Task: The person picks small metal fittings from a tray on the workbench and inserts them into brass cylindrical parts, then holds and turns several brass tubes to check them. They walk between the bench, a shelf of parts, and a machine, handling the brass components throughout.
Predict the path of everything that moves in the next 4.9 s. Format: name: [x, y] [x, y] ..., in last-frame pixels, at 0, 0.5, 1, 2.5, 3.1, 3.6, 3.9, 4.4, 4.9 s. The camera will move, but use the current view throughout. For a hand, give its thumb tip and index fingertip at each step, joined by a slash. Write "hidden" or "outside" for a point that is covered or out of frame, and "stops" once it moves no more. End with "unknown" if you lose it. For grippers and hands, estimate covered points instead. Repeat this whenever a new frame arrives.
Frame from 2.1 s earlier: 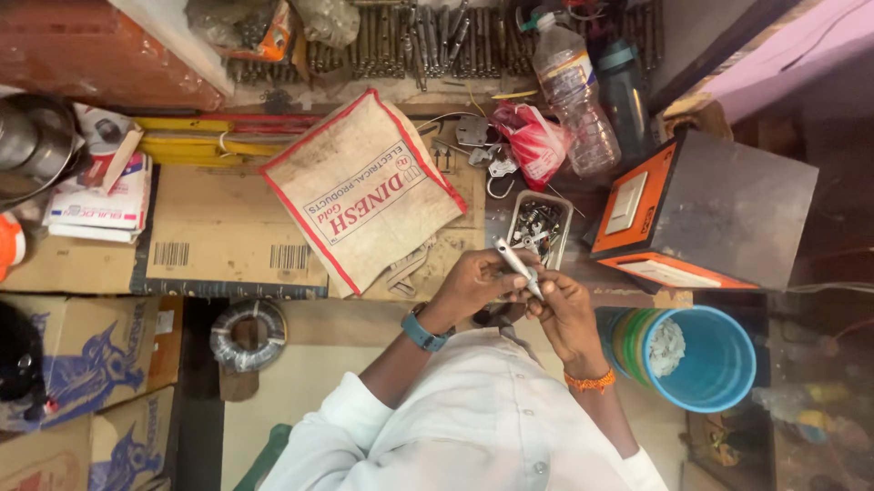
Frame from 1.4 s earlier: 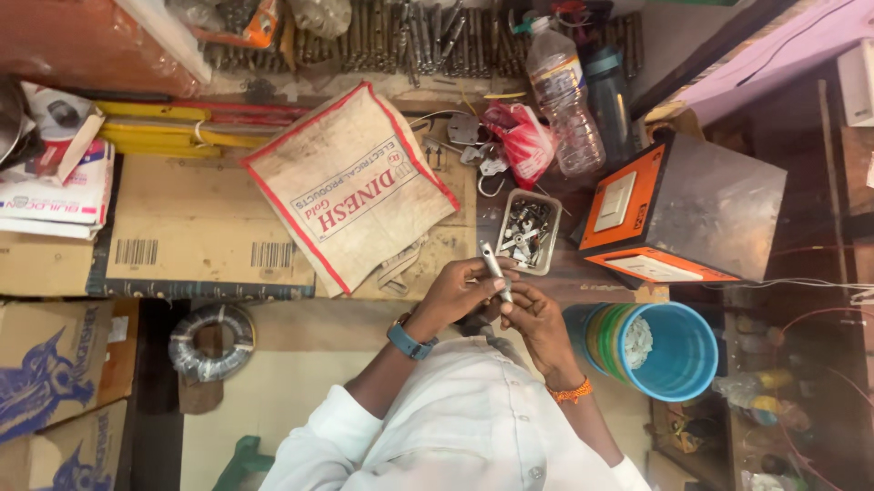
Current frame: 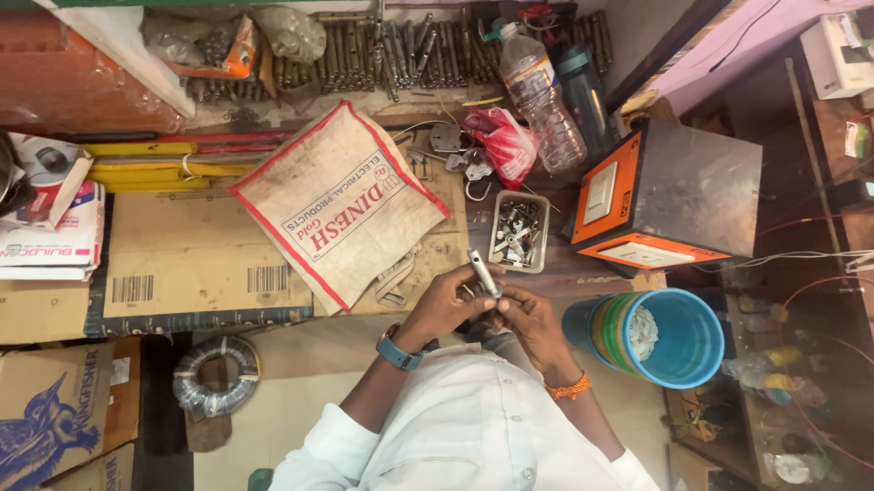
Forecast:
silver metal shaft: [485, 276] [490, 276] [483, 286] [513, 293] [509, 270] [517, 287] [513, 288] [505, 282] [508, 278]
left hand: [492, 302]/[500, 272] [492, 298]/[500, 271] [487, 307]/[494, 281] [507, 309]/[522, 274] [506, 298]/[513, 284] [514, 304]/[525, 297] [511, 296]/[523, 281] [506, 285]/[517, 277] [509, 289]/[522, 286]
right hand: [501, 304]/[489, 291] [507, 303]/[498, 297] [508, 310]/[493, 310] [527, 317]/[507, 308] [512, 312]/[504, 302] [525, 309]/[509, 316] [517, 317]/[506, 314] [509, 316]/[508, 299] [511, 316]/[510, 299]

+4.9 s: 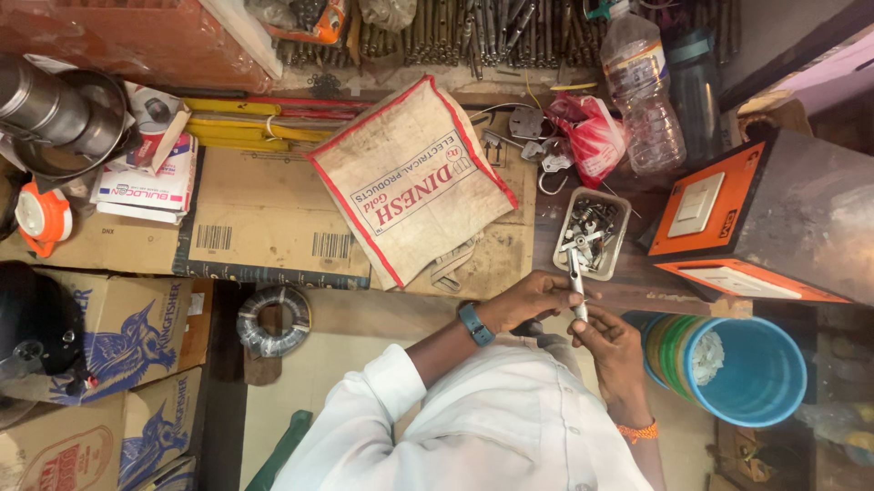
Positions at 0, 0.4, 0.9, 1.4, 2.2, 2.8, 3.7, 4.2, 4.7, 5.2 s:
silver metal shaft: [578, 286] [591, 278] [583, 288] [576, 279] [750, 337] outside outside outside outside outside
small white washer: hidden hidden hidden hidden [586, 252] outside outside outside outside outside
left hand: [579, 299]/[593, 298] [586, 301]/[604, 298] [588, 313]/[601, 298] [563, 272]/[575, 254] [587, 263]/[602, 248] outside outside outside outside outside
right hand: [575, 327]/[576, 308] [587, 319]/[593, 302] [614, 307]/[586, 315] [591, 310]/[576, 307] [749, 385]/[714, 338] outside outside outside outside outside

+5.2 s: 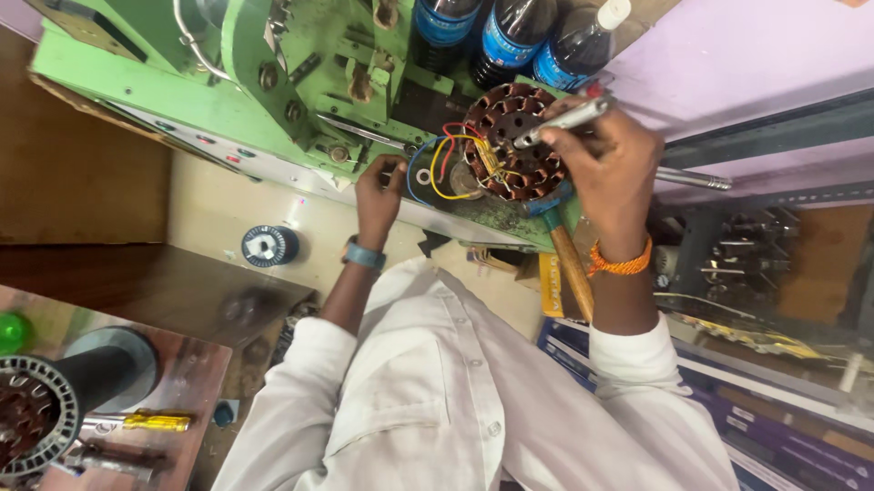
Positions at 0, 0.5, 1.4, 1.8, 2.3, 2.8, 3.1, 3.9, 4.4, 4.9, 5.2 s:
silver metal shaft: [563, 121] [555, 134] [774, 128] [673, 251] [601, 254] [544, 245] [506, 259] [309, 417] outside outside outside
small white washer: [422, 176] [422, 176] [422, 176] [426, 185] [430, 195] [479, 247] [436, 341] outside outside outside outside
left hand: [403, 165]/[402, 162] [401, 169]/[405, 169] [409, 179]/[410, 171] [419, 216]/[419, 182] [430, 194]/[423, 174] [473, 240]/[482, 239] [474, 276]/[480, 279] outside outside outside outside
right hand: [548, 129]/[558, 111] [536, 137]/[552, 125] [819, 188]/[829, 157] [693, 262]/[680, 254] [617, 260]/[612, 252] [556, 241]/[555, 230] [503, 255]/[505, 245] [305, 422]/[298, 418] outside outside outside

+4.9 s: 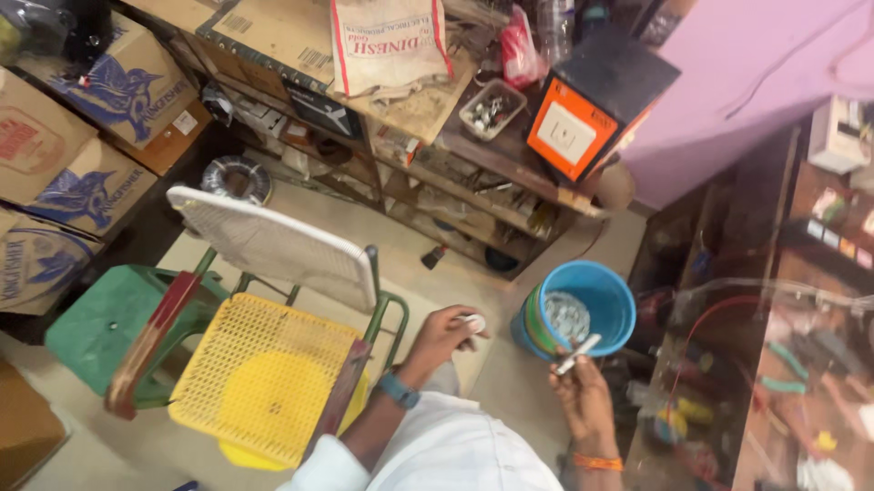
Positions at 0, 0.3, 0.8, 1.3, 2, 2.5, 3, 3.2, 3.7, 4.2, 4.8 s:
silver metal shaft: [576, 355] [526, 260] [490, 132] [487, 71] [496, 8] hidden hidden hidden hidden hidden hidden
small white washer: [474, 323] [445, 258] [374, 138] [400, 67] outside [307, 43] [309, 23] [300, 20] hidden hidden hidden
brass shaft with holes: hidden hidden hidden hidden hidden hidden [472, 8] [478, 12] outside [343, 26] [350, 10]
left hand: [478, 323]/[483, 318] [447, 257]/[452, 257] [378, 134]/[380, 136] [402, 64]/[406, 69] outside [304, 37]/[308, 44] [303, 14]/[310, 19] [301, 5]/[302, 11] outside [334, 16]/[348, 30] [343, 7]/[356, 16]
right hand: [581, 357]/[571, 341] [527, 268]/[519, 267] [491, 145]/[483, 146] [487, 78]/[479, 85] [481, 21]/[488, 26] outside [469, 4]/[471, 14] [477, 20]/[477, 28] outside outside outside

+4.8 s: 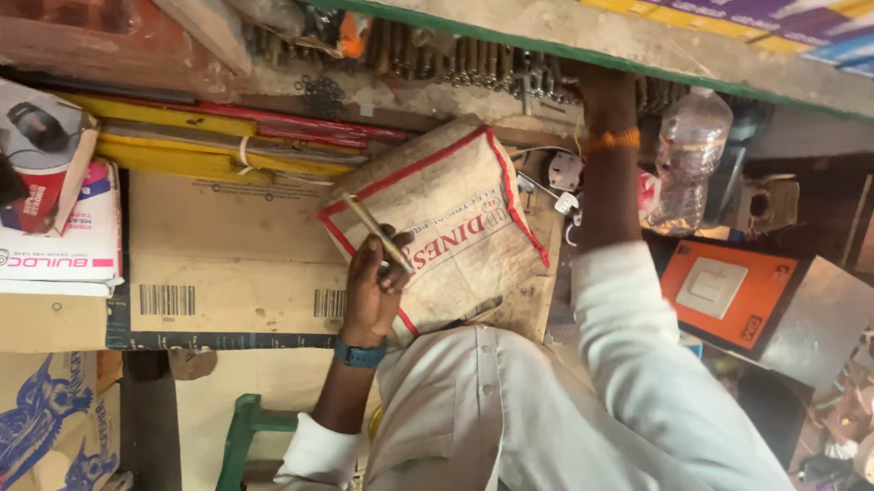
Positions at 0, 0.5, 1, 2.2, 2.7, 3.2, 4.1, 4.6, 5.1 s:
brass shaft with holes: [380, 233] [417, 260] [478, 290] [849, 490] outside outside outside outside outside
brass shaft with holes: hidden [625, 186] [605, 270] outside outside outside outside outside outside
left hand: [373, 242]/[391, 233] [435, 286]/[433, 254] [490, 317]/[489, 273] outside/[846, 490] outside outside outside outside outside
right hand: [557, 37]/[562, 27] [624, 214]/[608, 192] [600, 299]/[590, 266] outside outside outside outside outside outside

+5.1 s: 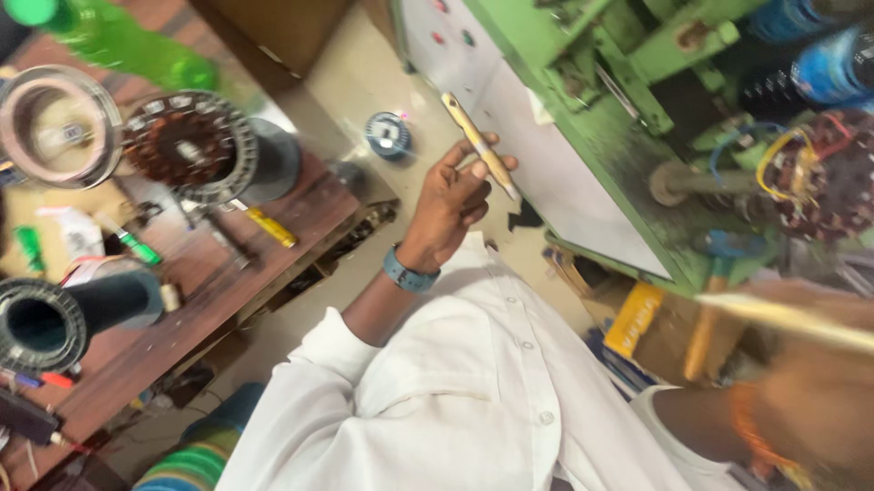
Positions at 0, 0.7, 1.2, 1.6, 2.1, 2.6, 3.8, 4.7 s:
brass shaft with holes: [479, 145] [303, 354] outside outside outside outside outside outside
brass shaft with holes: [792, 322] [388, 251] [187, 463] outside outside outside hidden hidden
left hand: [487, 163]/[497, 138] [317, 360]/[313, 338] outside outside outside outside outside outside
right hand: outside [398, 236]/[385, 239] [170, 454]/[174, 468] outside outside outside outside outside

